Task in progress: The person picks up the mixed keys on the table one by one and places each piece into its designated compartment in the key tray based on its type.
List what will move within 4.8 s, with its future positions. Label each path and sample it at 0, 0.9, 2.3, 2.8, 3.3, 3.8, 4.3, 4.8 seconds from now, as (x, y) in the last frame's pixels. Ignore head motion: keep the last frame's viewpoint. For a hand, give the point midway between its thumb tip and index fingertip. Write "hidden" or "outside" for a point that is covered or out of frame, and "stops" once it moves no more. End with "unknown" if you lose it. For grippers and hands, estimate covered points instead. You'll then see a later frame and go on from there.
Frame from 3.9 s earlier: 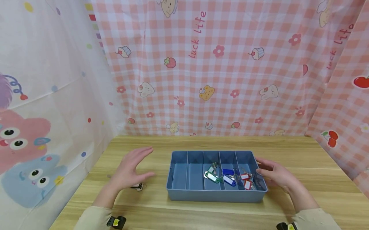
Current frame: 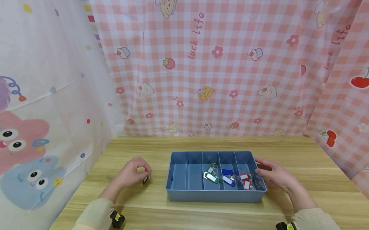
key with black tag: (146, 179) (155, 168) (184, 160) (194, 164) (196, 167) (196, 168) (196, 168) (194, 178)
left hand: (151, 170) (157, 159) (185, 151) (196, 155) (197, 159) stops

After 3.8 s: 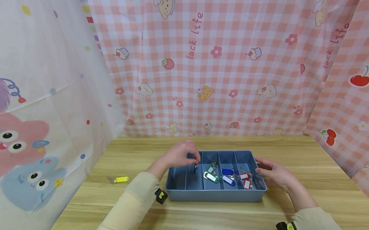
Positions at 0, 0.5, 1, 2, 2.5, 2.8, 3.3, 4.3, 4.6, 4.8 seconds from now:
key with black tag: (195, 168) (195, 168) (194, 178) stops
left hand: (198, 160) (197, 160) (196, 158) (186, 159) (179, 160) (173, 159) (160, 160) (133, 164) (128, 165) (125, 167)

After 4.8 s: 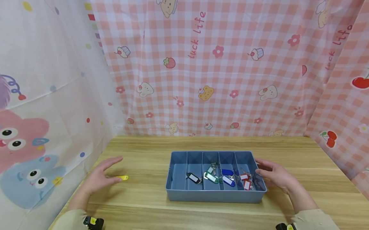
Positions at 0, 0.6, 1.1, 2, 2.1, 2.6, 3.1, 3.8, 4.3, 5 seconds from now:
key with yellow tag: (120, 178) (120, 178) (120, 178) (119, 179) (119, 180) (122, 178) (125, 177) (130, 177) (136, 173) (151, 164)
left hand: (125, 166) (121, 173) (120, 176) (118, 178) (118, 179) (120, 179) (123, 177) (132, 173) (140, 168) (150, 157)

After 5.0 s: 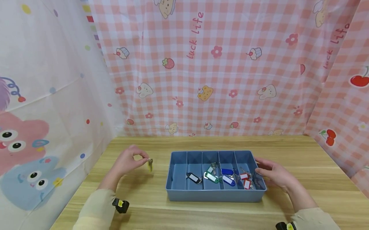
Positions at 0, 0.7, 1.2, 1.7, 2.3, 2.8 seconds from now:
key with yellow tag: (150, 164) (162, 157) (170, 159) (175, 163) (177, 167) (177, 169)
left hand: (150, 157) (161, 150) (168, 151) (175, 155) (177, 159) (177, 161)

